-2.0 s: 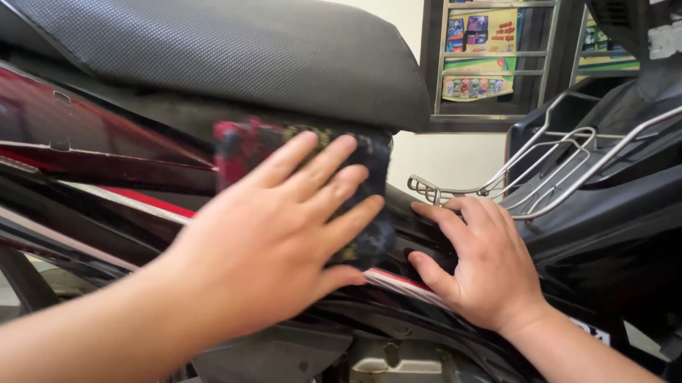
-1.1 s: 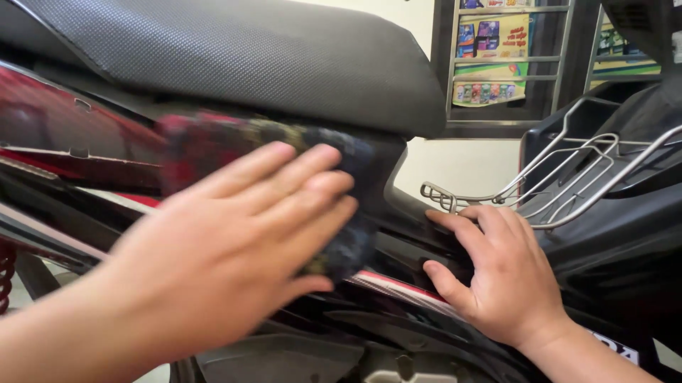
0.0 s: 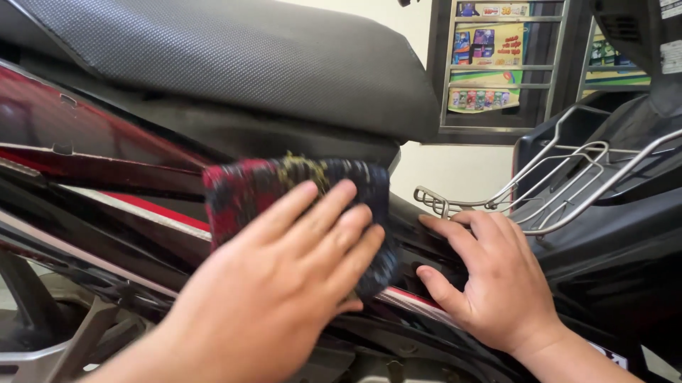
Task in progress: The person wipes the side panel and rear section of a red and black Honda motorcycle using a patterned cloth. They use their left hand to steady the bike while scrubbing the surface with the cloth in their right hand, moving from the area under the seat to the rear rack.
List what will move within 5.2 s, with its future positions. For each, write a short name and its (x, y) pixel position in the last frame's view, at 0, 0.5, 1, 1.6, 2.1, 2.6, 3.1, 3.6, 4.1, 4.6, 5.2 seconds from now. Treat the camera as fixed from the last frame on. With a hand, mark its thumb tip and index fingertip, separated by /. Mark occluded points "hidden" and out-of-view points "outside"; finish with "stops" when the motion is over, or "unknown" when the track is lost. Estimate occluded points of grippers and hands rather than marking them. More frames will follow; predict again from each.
dark patterned cloth with red, yellow and blue patches: (300, 229) (280, 258) (280, 240) (306, 222) (324, 215) (318, 215) (316, 214) (299, 231) (258, 248) (264, 251) (276, 207)
left hand: (357, 298)/(373, 226) (334, 291)/(359, 235) (360, 277)/(360, 215) (350, 305)/(376, 227) (365, 295)/(387, 216) (365, 297)/(383, 213) (363, 297)/(384, 220) (343, 296)/(372, 234) (301, 284)/(345, 233) (309, 290)/(354, 243) (320, 292)/(356, 218)

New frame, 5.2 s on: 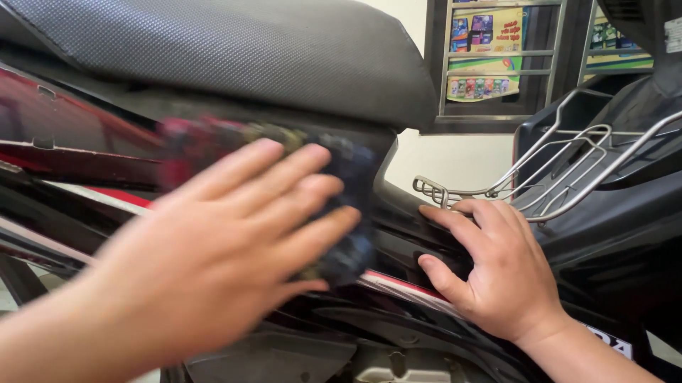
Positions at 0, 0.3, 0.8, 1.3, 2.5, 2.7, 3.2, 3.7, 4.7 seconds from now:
dark patterned cloth with red, yellow and blue patches: (269, 202) (281, 194) (258, 192) (255, 183) (288, 226) (165, 203) (156, 211) (179, 216) (283, 203)
left hand: (315, 286)/(350, 212) (348, 271)/(363, 200) (312, 279)/(346, 209) (326, 265)/(346, 193) (320, 291)/(363, 222) (255, 267)/(283, 198) (238, 264)/(272, 200) (247, 274)/(289, 210) (338, 281)/(361, 197)

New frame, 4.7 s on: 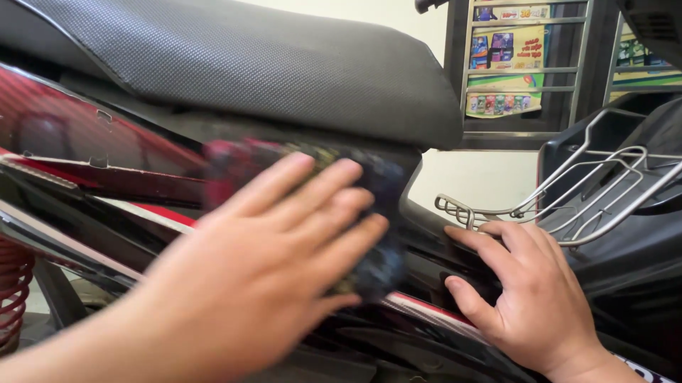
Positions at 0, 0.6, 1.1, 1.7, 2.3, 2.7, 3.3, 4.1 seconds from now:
dark patterned cloth with red, yellow and blue patches: (304, 221) (225, 206) (220, 204) (242, 229) (281, 267) (266, 234) (324, 212) (229, 226)
left hand: (356, 300)/(380, 217) (297, 294)/(328, 205) (310, 281)/(324, 195) (350, 264)/(338, 201) (343, 279)/(362, 238) (314, 289)/(358, 233) (387, 289)/(396, 204) (315, 289)/(328, 213)

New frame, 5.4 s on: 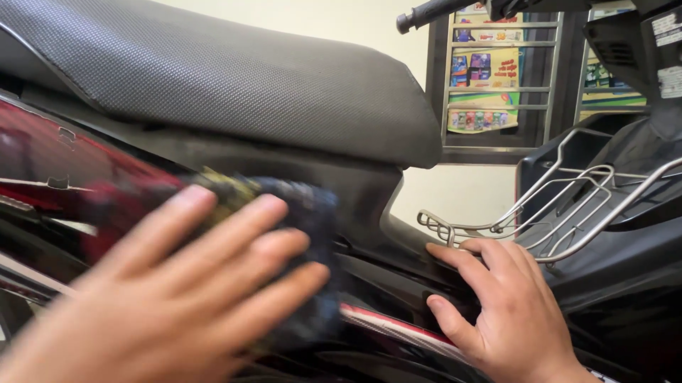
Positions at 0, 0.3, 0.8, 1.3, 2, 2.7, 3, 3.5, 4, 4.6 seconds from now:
dark patterned cloth with red, yellow and blue patches: (215, 262) (279, 228) (281, 245) (276, 245) (251, 259) (185, 235) (293, 252) (299, 245) (296, 246) (204, 240)
left hand: (256, 330)/(316, 267) (342, 317)/(363, 235) (342, 339)/(366, 251) (349, 328)/(363, 246) (300, 317)/(342, 255) (262, 305)/(308, 237) (326, 335)/(370, 264) (339, 327)/(376, 255) (341, 327)/(371, 253) (289, 297)/(317, 237)

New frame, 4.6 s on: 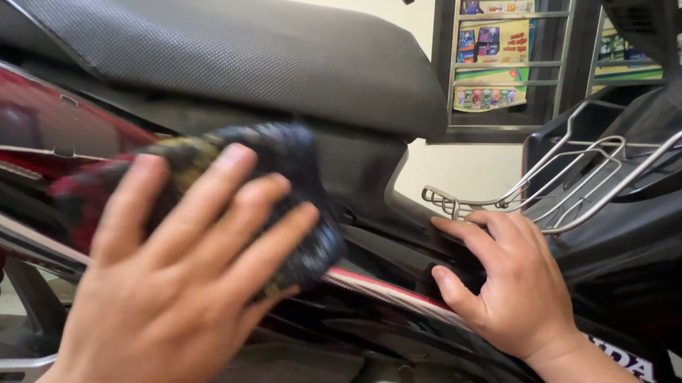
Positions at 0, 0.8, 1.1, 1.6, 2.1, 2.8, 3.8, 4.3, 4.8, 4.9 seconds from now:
dark patterned cloth with red, yellow and blue patches: (205, 217) (277, 251) (234, 227) (276, 206) (302, 204) (282, 211) (196, 211) (179, 209) (184, 218) (226, 228)
left hand: (291, 273)/(317, 214) (317, 291)/(364, 243) (307, 276)/(342, 221) (333, 284)/(364, 212) (367, 277)/(380, 201) (329, 292)/(360, 213) (267, 265)/(301, 204) (277, 248)/(281, 187) (296, 251)/(294, 194) (322, 254)/(320, 200)

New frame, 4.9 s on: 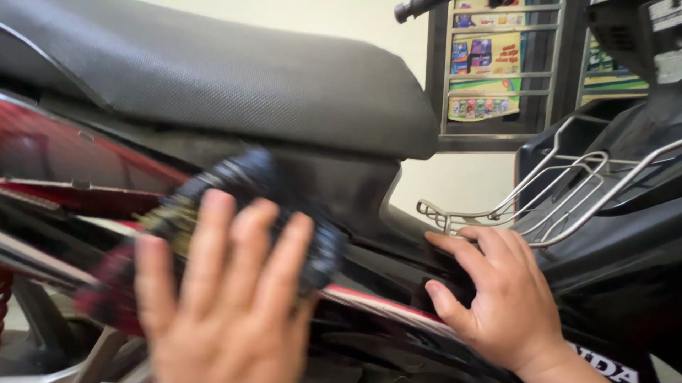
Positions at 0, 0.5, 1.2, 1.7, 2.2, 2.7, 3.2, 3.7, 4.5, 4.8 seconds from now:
dark patterned cloth with red, yellow and blue patches: (215, 250) (229, 251) (283, 235) (307, 234) (313, 231) (301, 272) (302, 285) (298, 268) (241, 221) (240, 227)
left hand: (310, 273)/(308, 220) (322, 281)/(321, 224) (322, 311)/(354, 237) (356, 304)/(370, 226) (362, 295)/(372, 223) (325, 324)/(370, 260) (331, 320)/(371, 266) (326, 311)/(367, 259) (320, 293)/(333, 213) (309, 301)/(328, 222)

